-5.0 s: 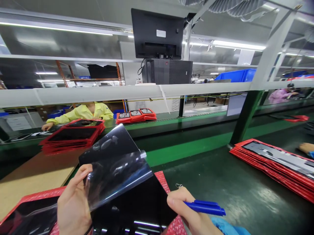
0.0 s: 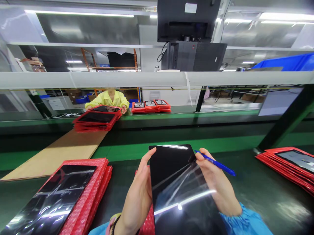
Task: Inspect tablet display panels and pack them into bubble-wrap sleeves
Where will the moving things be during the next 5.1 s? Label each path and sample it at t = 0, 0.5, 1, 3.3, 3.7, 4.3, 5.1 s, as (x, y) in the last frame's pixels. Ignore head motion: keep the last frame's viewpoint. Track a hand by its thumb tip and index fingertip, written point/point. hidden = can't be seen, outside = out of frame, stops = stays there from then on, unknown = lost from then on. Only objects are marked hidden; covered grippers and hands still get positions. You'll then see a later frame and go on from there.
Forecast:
blue pen: (217, 164) (210, 165) (209, 186) hidden (205, 230) (204, 234) (231, 222)
tablet display panel: (181, 193) (179, 195) (162, 208) (34, 226) (70, 180) stops
tablet display panel: hidden hidden hidden (165, 212) (165, 212) (165, 212) (170, 206)
red bubble-wrap sleeve: (149, 222) (149, 222) (149, 222) (49, 224) (77, 181) stops
right hand: (197, 159)/(202, 151) (194, 155)/(197, 145) (200, 177)/(197, 172) unknown

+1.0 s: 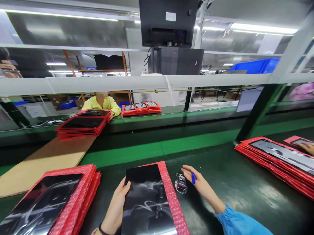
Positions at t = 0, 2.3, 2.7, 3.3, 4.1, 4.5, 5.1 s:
blue pen: (193, 178) hidden (189, 219) (189, 224) (210, 207) (216, 186) (200, 178)
tablet display panel: (146, 204) outside (48, 188) stops
tablet display panel: hidden (150, 207) (150, 207) (150, 207) (155, 201) (152, 174) (146, 165)
red bubble-wrap sleeve: (164, 199) outside (55, 188) stops
left hand: (132, 179)/(132, 174) (5, 204)/(6, 200) (102, 201)/(102, 190) (131, 213)/(131, 200) (146, 190)/(142, 174) (138, 159)/(134, 148) (130, 158)/(118, 143)

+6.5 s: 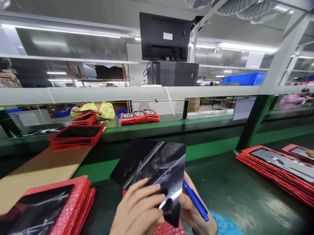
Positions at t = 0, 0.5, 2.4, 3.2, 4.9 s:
blue pen: (195, 200) (218, 206) (209, 207) (183, 209) (218, 192)
tablet display panel: (152, 175) (165, 171) (126, 185) (137, 192) (166, 202)
left hand: (163, 216)/(165, 218) (128, 167)/(126, 169) unknown
right hand: (182, 197)/(170, 162) (202, 197)/(190, 168) (170, 195)/(167, 195) (156, 223)/(158, 173) (199, 185)/(208, 186)

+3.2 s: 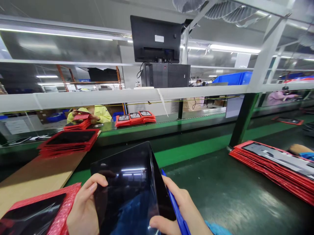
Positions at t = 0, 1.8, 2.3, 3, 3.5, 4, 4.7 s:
blue pen: (177, 209) (208, 189) (202, 182) (196, 171) (188, 167) (189, 167) (190, 168)
tablet display panel: (130, 196) (159, 204) (160, 197) (156, 201) (152, 206) (154, 209) (151, 209)
right hand: (150, 226)/(152, 175) (190, 184)/(199, 184) (182, 174)/(189, 167) (178, 167)/(183, 164) (172, 167)/(174, 158) (173, 165)/(176, 159) (173, 165)/(177, 157)

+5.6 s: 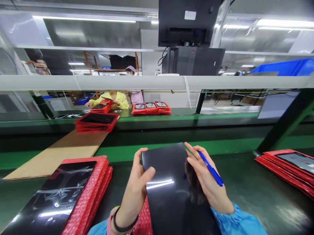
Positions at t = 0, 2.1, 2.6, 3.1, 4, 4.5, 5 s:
blue pen: (210, 168) hidden hidden (200, 234) (197, 220) (216, 204) (226, 195)
tablet display panel: (176, 193) hidden (33, 232) (75, 179) stops
tablet display panel: hidden (162, 209) (162, 209) (162, 209) (165, 213) (163, 204) (167, 185)
red bubble-wrap sleeve: (145, 219) hidden (45, 229) (80, 179) stops

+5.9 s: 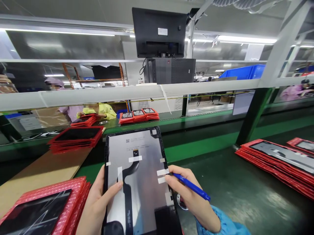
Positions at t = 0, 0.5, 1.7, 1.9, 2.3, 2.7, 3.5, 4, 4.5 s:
blue pen: (190, 185) (195, 182) (187, 177) (184, 185) (195, 194) (193, 196) (177, 207) (192, 205) (190, 197)
tablet display panel: (137, 183) (137, 185) (139, 180) (139, 177) (148, 174) (142, 178) (115, 171) (117, 187) (120, 190)
left hand: (123, 173)/(111, 157) (123, 172)/(115, 155) (131, 190)/(147, 178) (151, 216)/(158, 212) (122, 183)/(122, 189) (108, 172)/(109, 170) (82, 175)/(85, 173) (82, 173)/(83, 175) (90, 174)/(91, 176)
right hand: (164, 175)/(167, 183) (168, 172)/(165, 187) (173, 177)/(169, 167) (172, 186)/(167, 166) (181, 197)/(170, 164) (180, 198)/(167, 169) (154, 216)/(145, 175) (164, 198)/(161, 197) (162, 194)/(166, 207)

